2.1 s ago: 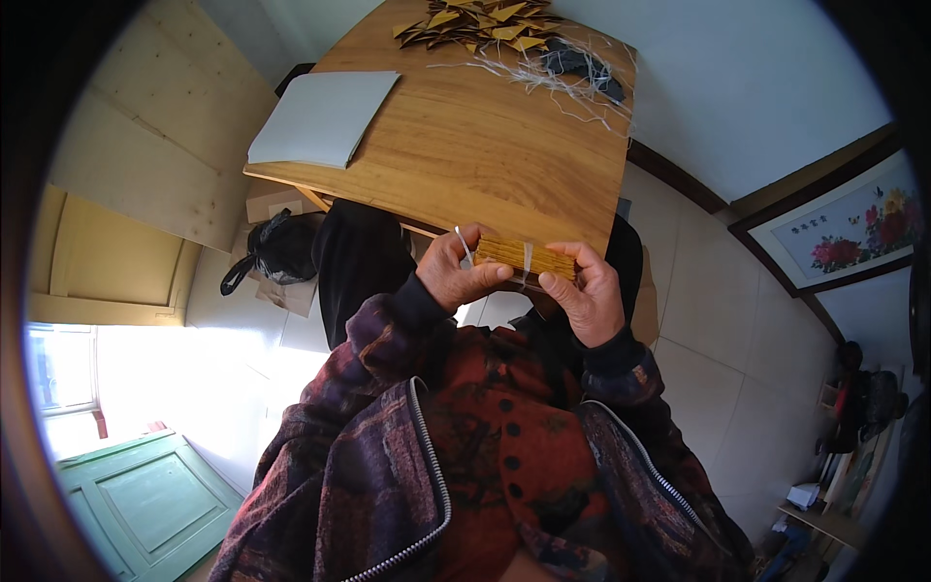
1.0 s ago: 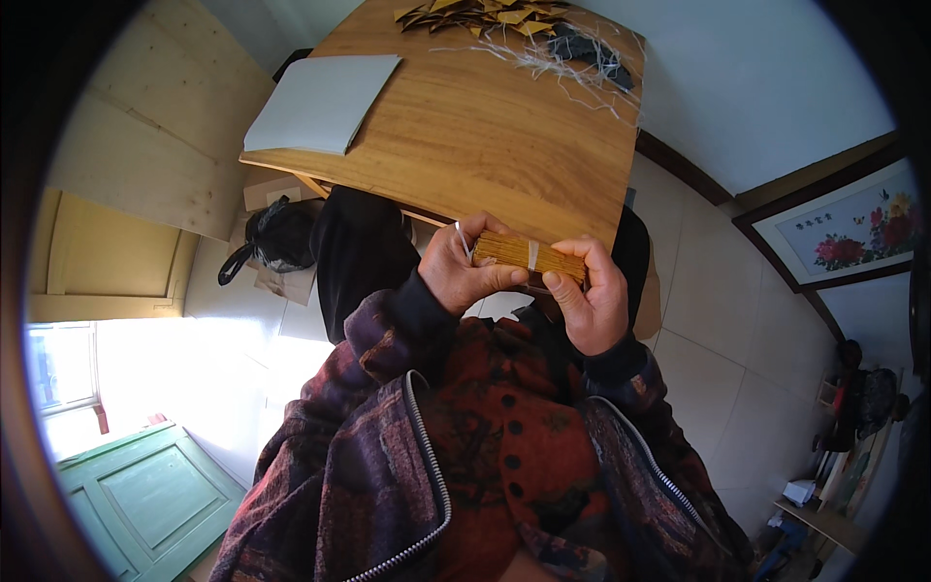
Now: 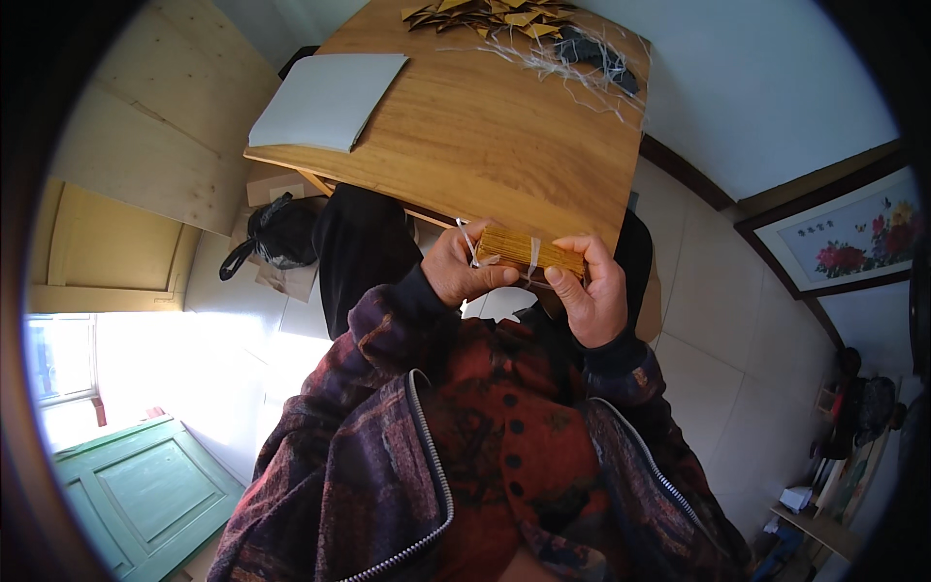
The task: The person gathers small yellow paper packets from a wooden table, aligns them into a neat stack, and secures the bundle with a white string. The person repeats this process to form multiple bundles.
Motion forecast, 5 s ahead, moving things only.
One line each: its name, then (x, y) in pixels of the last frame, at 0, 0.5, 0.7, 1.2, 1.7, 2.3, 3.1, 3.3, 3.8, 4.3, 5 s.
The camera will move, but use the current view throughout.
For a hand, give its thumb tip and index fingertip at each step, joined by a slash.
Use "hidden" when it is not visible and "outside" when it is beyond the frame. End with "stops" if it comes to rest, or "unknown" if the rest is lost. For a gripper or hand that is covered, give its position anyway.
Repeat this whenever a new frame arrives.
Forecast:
tied bundle of gold paper packets: (531, 255) (537, 275) (539, 281) (544, 269) (543, 268) (539, 277) (527, 266) (531, 269) (528, 275) (527, 247) (559, 244)
left hand: (516, 277)/(521, 246) (518, 307)/(530, 256) (523, 315)/(535, 260) (494, 285)/(525, 220) (506, 270)/(525, 237) (514, 320)/(522, 252) (507, 297)/(507, 246) (511, 299)/(514, 244) (507, 306)/(517, 249) (455, 203)/(494, 218) (487, 231)/(527, 221)
right hand: (547, 268)/(558, 251) (547, 300)/(570, 262) (548, 310)/(574, 267) (549, 298)/(579, 263) (548, 296)/(577, 261) (547, 307)/(573, 265) (537, 290)/(556, 243) (547, 290)/(564, 250) (544, 288)/(561, 253) (565, 244)/(548, 242) (587, 242)/(551, 238)

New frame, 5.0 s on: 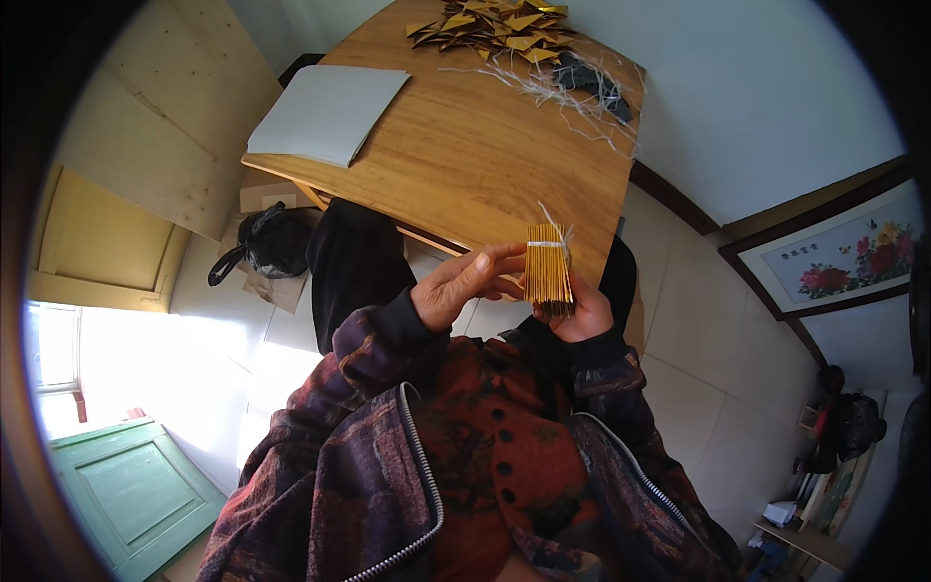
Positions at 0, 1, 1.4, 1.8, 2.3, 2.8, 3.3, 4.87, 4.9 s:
tied bundle of gold paper packets: (548, 268) (503, 267) (504, 273) (508, 281) (544, 227) (522, 221) (514, 217) stops
left hand: (483, 255)/(520, 246) (470, 256)/(505, 256) (470, 258)/(502, 259) (474, 264)/(497, 269) (469, 240)/(460, 204) (522, 254)/(528, 223) (528, 252)/(533, 224) stops
right hand: (575, 266)/(541, 262) (542, 279)/(541, 240) (536, 285)/(547, 230) (530, 273)/(508, 242) (559, 248)/(574, 221) (532, 238)/(538, 202) (496, 268)/(521, 180) (507, 260)/(538, 175) (507, 259)/(539, 174)

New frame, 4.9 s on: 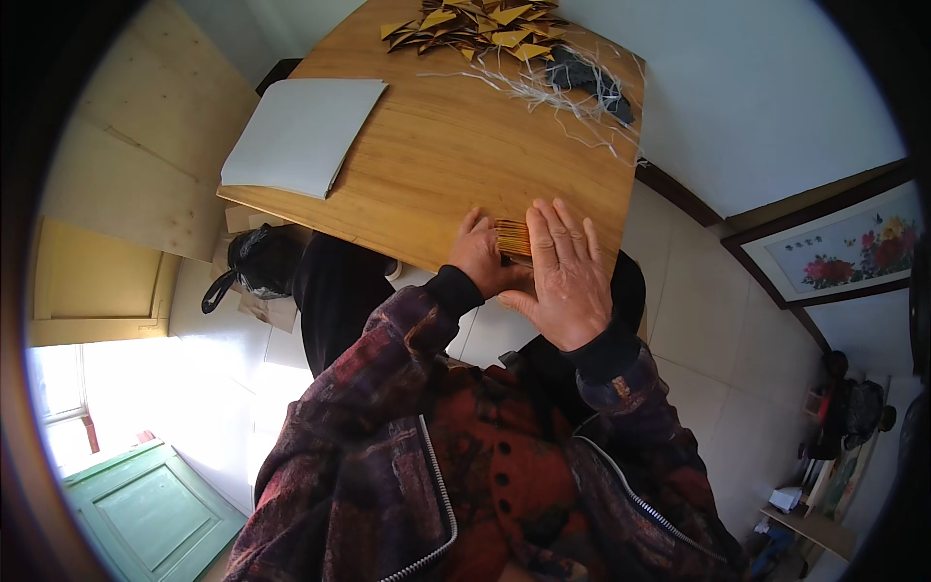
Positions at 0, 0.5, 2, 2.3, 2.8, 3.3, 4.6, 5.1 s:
tied bundle of gold paper packets: (515, 239) (524, 245) (554, 275) (556, 277) (545, 282) (530, 285) (497, 120) (383, 22)
left hand: (528, 271)/(531, 241) (527, 277)/(525, 241) (486, 277)/(525, 271) (501, 303)/(527, 286) (537, 318)/(536, 270) (524, 311)/(518, 277) (444, 189)/(443, 183) (444, 200)/(441, 187)
right hand: (503, 293)/(535, 202) (546, 289)/(581, 225) (591, 259)/(560, 248) (598, 263)/(562, 252) (594, 267)/(565, 254) (569, 284)/(548, 268) (519, 113)/(514, 124) (400, 16)/(399, 27)

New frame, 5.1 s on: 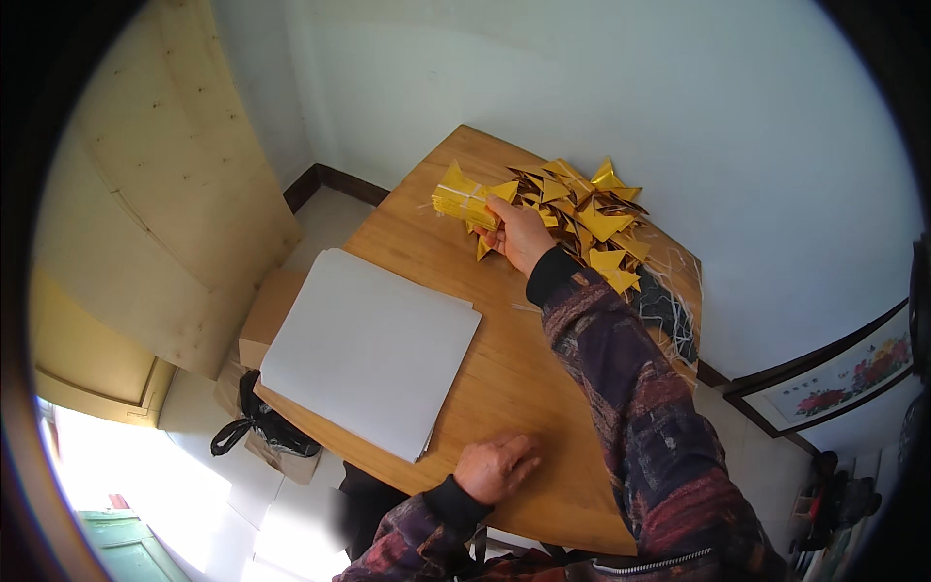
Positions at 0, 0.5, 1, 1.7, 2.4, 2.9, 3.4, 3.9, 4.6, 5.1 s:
tied bundle of gold paper packets: (468, 198) (490, 181) stops
bunch of white strings: (638, 348) (638, 348) (638, 348) (638, 387) (634, 423) stops
pile of loose gold paper packets: (579, 226) (579, 226) (579, 226) (579, 226) (559, 245) (543, 301) (572, 321) (565, 338) stops
folded gold paper packet: hidden hidden hidden hidden hidden (612, 217) (604, 213) (588, 247) (597, 334) hidden
left hand: (533, 461)/(531, 448) (521, 468)/(523, 453) (508, 449)/(512, 440) (518, 433)/(520, 415) (503, 233)/(484, 209) (504, 295)/(506, 264) (515, 396)/(514, 365) (501, 397)/(511, 377) (501, 369)/(502, 352) (513, 396)/(506, 370)
right hand: (491, 197)/(485, 210) (513, 220)/(512, 217) (664, 307)/(663, 309) (653, 403)/(644, 399) (607, 211)/(618, 195) (575, 282)/(576, 257) (597, 227)/(609, 207) (598, 269)/(600, 264) (625, 313)/(621, 301) (546, 191)/(542, 185)

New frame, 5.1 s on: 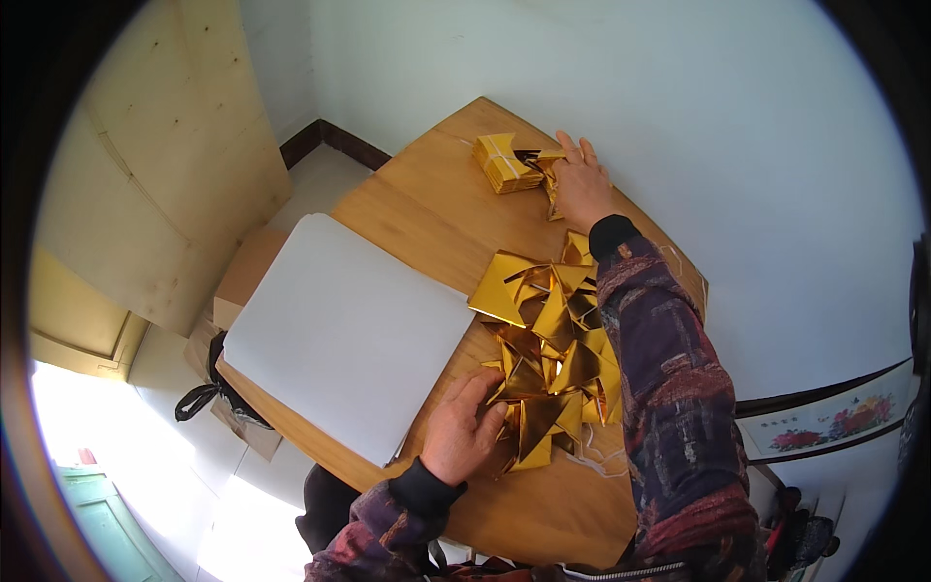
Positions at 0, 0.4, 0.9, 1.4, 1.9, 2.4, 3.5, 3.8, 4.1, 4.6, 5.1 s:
gold paper packet stack: hidden (621, 182) (486, 484) (473, 488) (497, 471) (471, 476) (472, 474) (466, 479) (465, 474) (482, 507) (464, 476)
folded gold paper packet: hidden hidden (554, 444) (530, 411) (542, 471) hidden hidden hidden hidden hidden hidden
folded gold paper packet: hidden hidden hidden hidden hidden hidden hidden (547, 321) (564, 347) (507, 475) hidden
left hand: (501, 407)/(497, 377) (488, 393)/(489, 372) (467, 492)/(485, 468) (455, 496)/(475, 471) (484, 467)/(505, 442) (466, 476)/(480, 461) (463, 474)/(484, 454) (464, 479)/(479, 464) (463, 475)/(480, 463) (484, 534)/(501, 478) (472, 487)/(475, 455)
right hand: (565, 183)/(562, 176) (637, 229)/(640, 200) (549, 524)/(545, 498) (547, 395)/(548, 364) (534, 478)/(537, 471) (524, 445)/(553, 413) (532, 399)/(538, 369) (520, 359)/(517, 342) (590, 374)/(588, 357) (538, 482)/(529, 487) (588, 400)/(606, 383)

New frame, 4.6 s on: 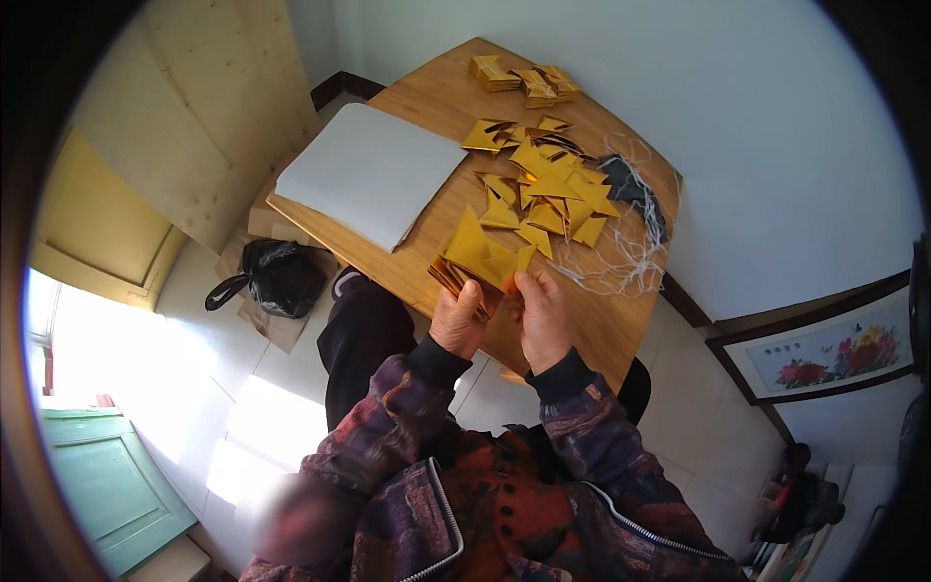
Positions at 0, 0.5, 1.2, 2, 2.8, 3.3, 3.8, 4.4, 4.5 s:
folded gold paper packet: hidden hidden hidden hidden hidden hidden (536, 219) (547, 224) (535, 243)
left hand: (469, 289)/(486, 258) (465, 284)/(468, 258) (457, 261)/(479, 259) (467, 274)/(478, 258) (460, 271)/(467, 248) (463, 264)/(473, 249) (469, 275)/(472, 249) (462, 266)/(476, 254) (464, 262)/(481, 255)
right hand: (520, 275)/(513, 281) (561, 222)/(575, 209) (568, 223)/(570, 218) (539, 185)/(549, 161) (511, 258)/(524, 221) (549, 231)/(560, 190) (496, 277)/(505, 246) (544, 246)/(556, 221) (535, 274)/(544, 242)

